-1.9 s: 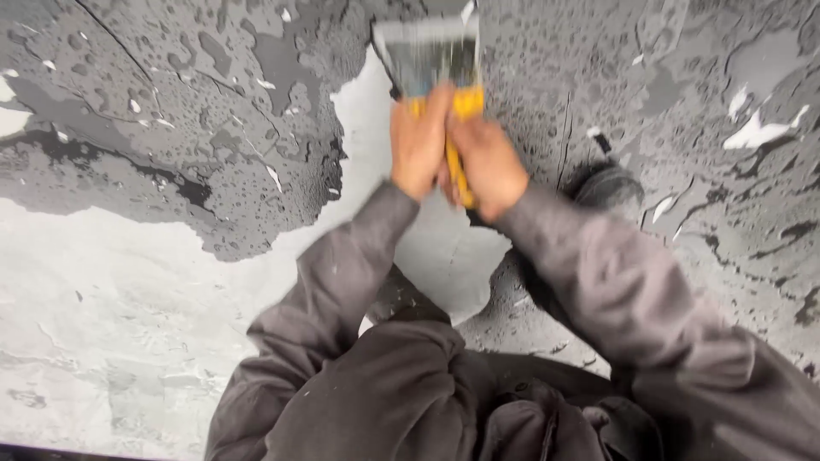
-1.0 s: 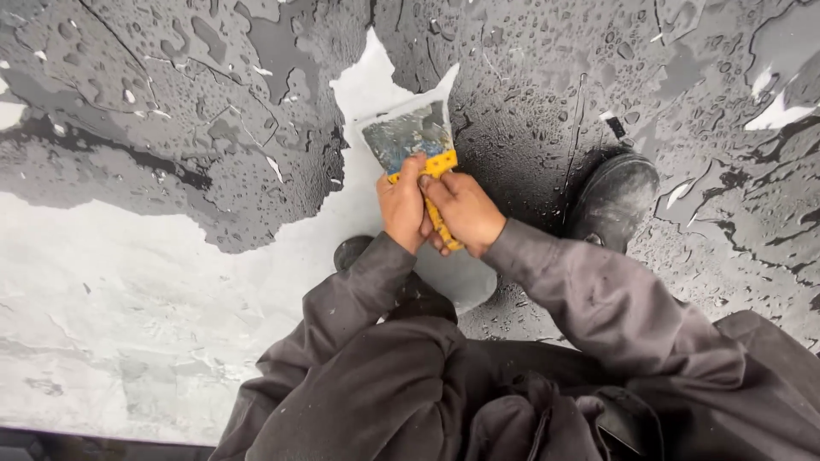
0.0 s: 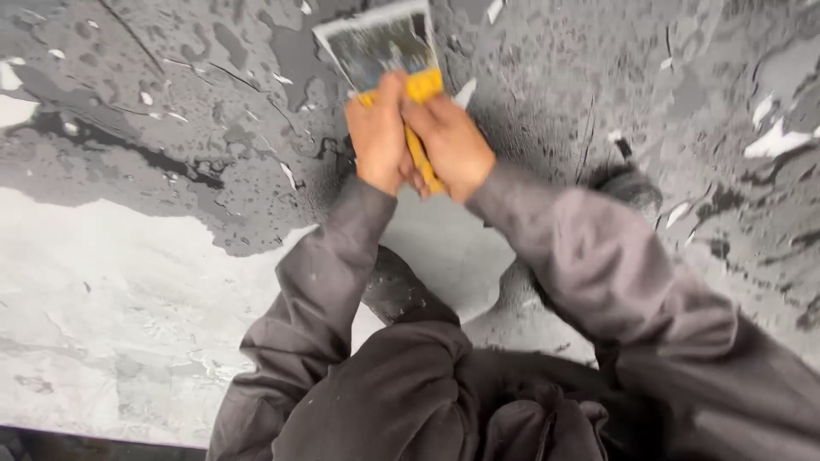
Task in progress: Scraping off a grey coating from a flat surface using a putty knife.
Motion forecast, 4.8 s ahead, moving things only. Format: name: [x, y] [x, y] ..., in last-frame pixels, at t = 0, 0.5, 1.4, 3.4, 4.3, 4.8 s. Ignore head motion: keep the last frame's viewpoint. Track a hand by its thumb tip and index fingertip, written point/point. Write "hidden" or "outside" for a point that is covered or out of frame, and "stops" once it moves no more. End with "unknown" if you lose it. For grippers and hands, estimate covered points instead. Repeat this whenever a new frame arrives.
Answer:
putty knife with yellow handle: [389, 74] [455, 178] [453, 142] hidden [437, 74] [448, 47]
left hand: [396, 92]/[409, 129] [430, 156]/[447, 169] [427, 103]/[432, 130] [326, 227]/[335, 212] [389, 204]/[400, 193] [369, 225]/[379, 212]
right hand: [410, 127]/[406, 157] [453, 204]/[437, 214] [441, 156]/[431, 178] unknown

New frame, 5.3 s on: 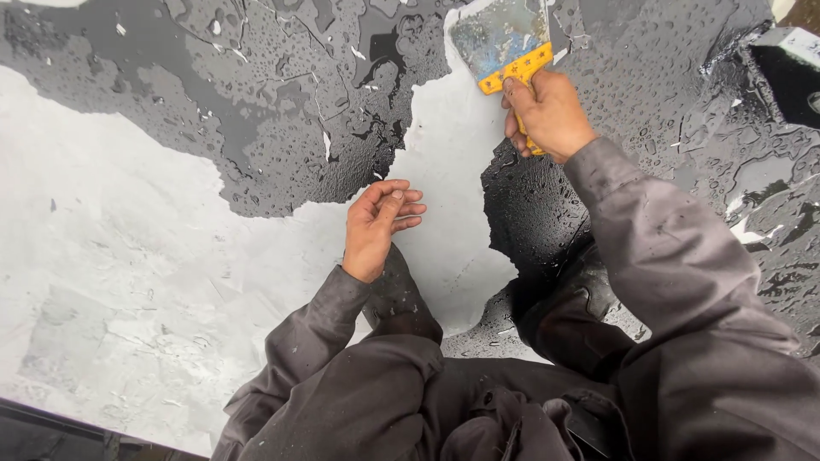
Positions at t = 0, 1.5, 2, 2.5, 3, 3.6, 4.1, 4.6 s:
putty knife with yellow handle: [510, 59] [331, 154] [502, 81] [429, 46] [462, 165] [479, 120] [506, 40] [461, 148]
left hand: [396, 197]/[406, 189] [336, 222]/[340, 216] [409, 230]/[404, 214] [409, 235]/[403, 222] [422, 230]/[415, 215] [417, 224]/[409, 212] stops
right hand: [503, 89]/[504, 112] [347, 175]/[356, 184] [494, 107]/[488, 120] [434, 4]/[423, 39] [469, 180]/[452, 199] [482, 133]/[471, 158] [510, 61]/[496, 89] [468, 163]/[446, 180]

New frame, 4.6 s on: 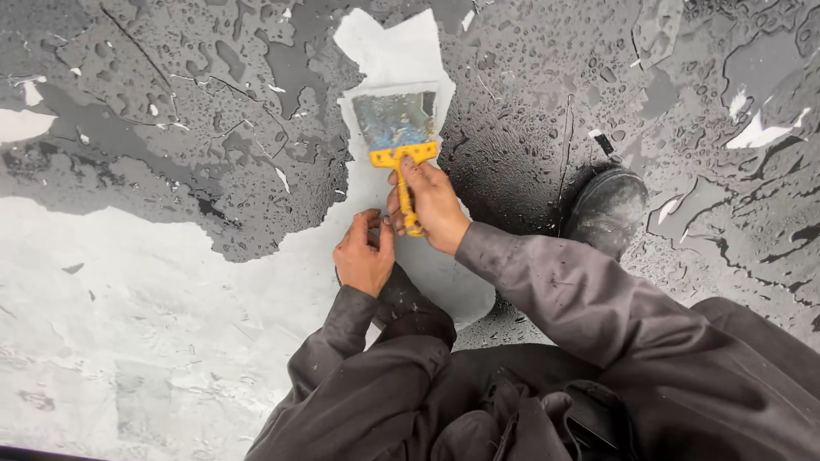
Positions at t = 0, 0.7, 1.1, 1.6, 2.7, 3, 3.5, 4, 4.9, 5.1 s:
putty knife with yellow handle: [401, 142] [412, 74] outside [433, 103] [434, 68] outside [424, 43] outside [403, 218] [410, 189]
left hand: [386, 222]/[378, 217] [384, 226]/[375, 221] [381, 223]/[373, 216] [384, 225]/[375, 220] [386, 223]/[378, 220] [389, 229]/[381, 227] [391, 231]/[383, 229] [385, 230]/[380, 231] [393, 232]/[403, 233] [403, 208]/[411, 206]
right hand: [411, 155]/[398, 176] [418, 85]/[416, 116] outside/[425, 21] [443, 121]/[441, 144] [430, 76]/[430, 104] outside/[464, 18] [416, 58]/[421, 84] outside [411, 232]/[389, 235] [419, 207]/[395, 212]

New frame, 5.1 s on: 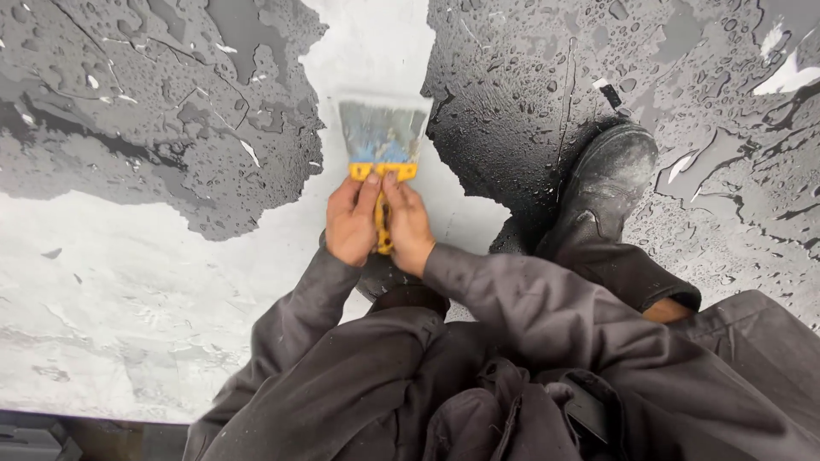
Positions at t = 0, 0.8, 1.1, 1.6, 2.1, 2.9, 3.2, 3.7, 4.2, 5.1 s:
putty knife with yellow handle: [383, 158] [415, 120] [434, 132] [399, 173] [395, 179] [439, 136] [389, 167] [450, 120] [416, 104] [433, 117]
left hand: [372, 181]/[384, 178] [405, 132]/[414, 143] [417, 138]/[420, 159] [392, 159]/[397, 161] [386, 157]/[392, 169] [428, 111]/[431, 131] [377, 155]/[386, 163] [443, 87]/[438, 102] [401, 86]/[394, 105] [420, 96]/[424, 106]
right hand: [394, 176]/[371, 182] [423, 144]/[404, 161] [437, 151]/[412, 175] [405, 187]/[392, 215] [404, 185]/[382, 218] [442, 148]/[418, 178] [391, 182]/[373, 215] [450, 128]/[421, 150] [411, 124]/[388, 144] [429, 142]/[410, 158]

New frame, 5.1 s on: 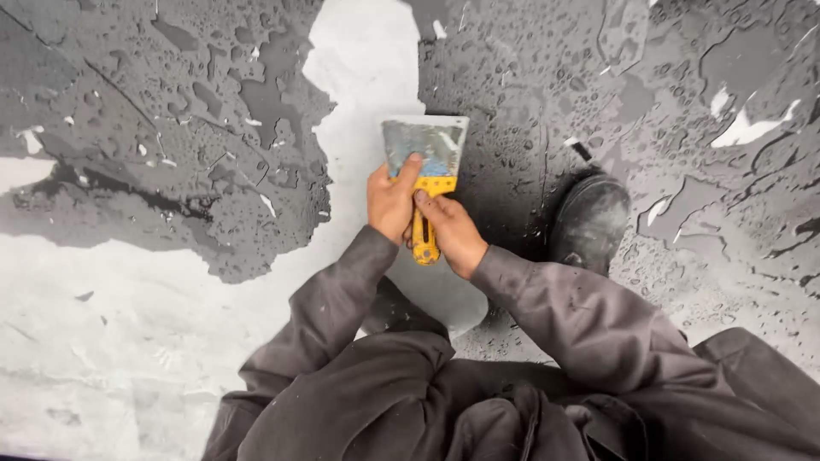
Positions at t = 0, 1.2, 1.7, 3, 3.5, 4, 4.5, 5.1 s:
putty knife with yellow handle: [427, 172] [449, 72] [400, 134] [437, 130] [375, 203] [383, 216] [407, 152] [413, 94]
left hand: [415, 155]/[419, 163] [435, 63]/[434, 84] [389, 120]/[391, 133] [424, 136]/[423, 143] [344, 185]/[285, 157] [321, 172]/[306, 157] [349, 182]/[336, 157] [406, 88]/[409, 112]
right hand: [424, 192]/[408, 206] [450, 108]/[437, 131] [397, 155]/[385, 178] [438, 153]/[436, 168] [389, 234]/[392, 233] [393, 247]/[396, 250] [409, 177]/[402, 193] [415, 116]/[408, 137]

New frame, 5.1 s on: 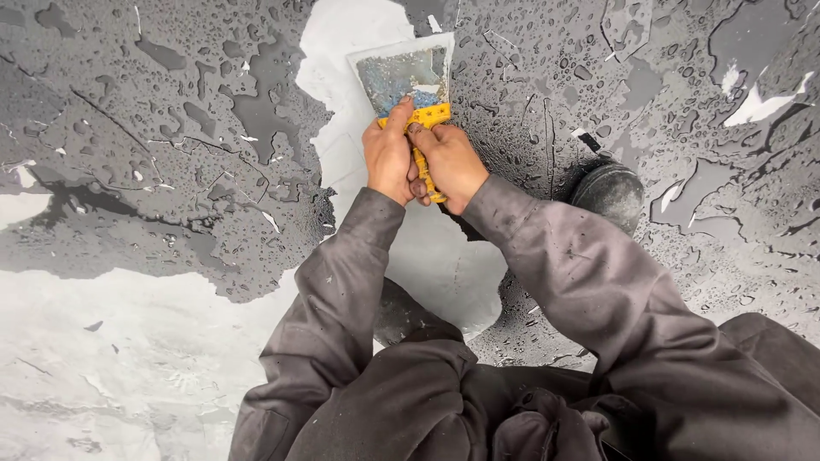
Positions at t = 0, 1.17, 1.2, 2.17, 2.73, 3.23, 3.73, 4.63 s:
putty knife with yellow handle: [411, 104] [438, 57] [440, 61] [421, 28] outside outside [403, 26] [397, 79]
left hand: [404, 99]/[408, 122] [432, 48]/[446, 74] [432, 45]/[447, 71] [404, 14]/[425, 60] outside [397, 58]/[389, 34] [412, 17]/[427, 1] [366, 161]/[386, 149]
right hand: [415, 127]/[410, 148] [456, 72]/[460, 100] [457, 72]/[461, 100] [423, 49]/[422, 78] outside [419, 3]/[407, 27] outside [399, 101]/[393, 125]

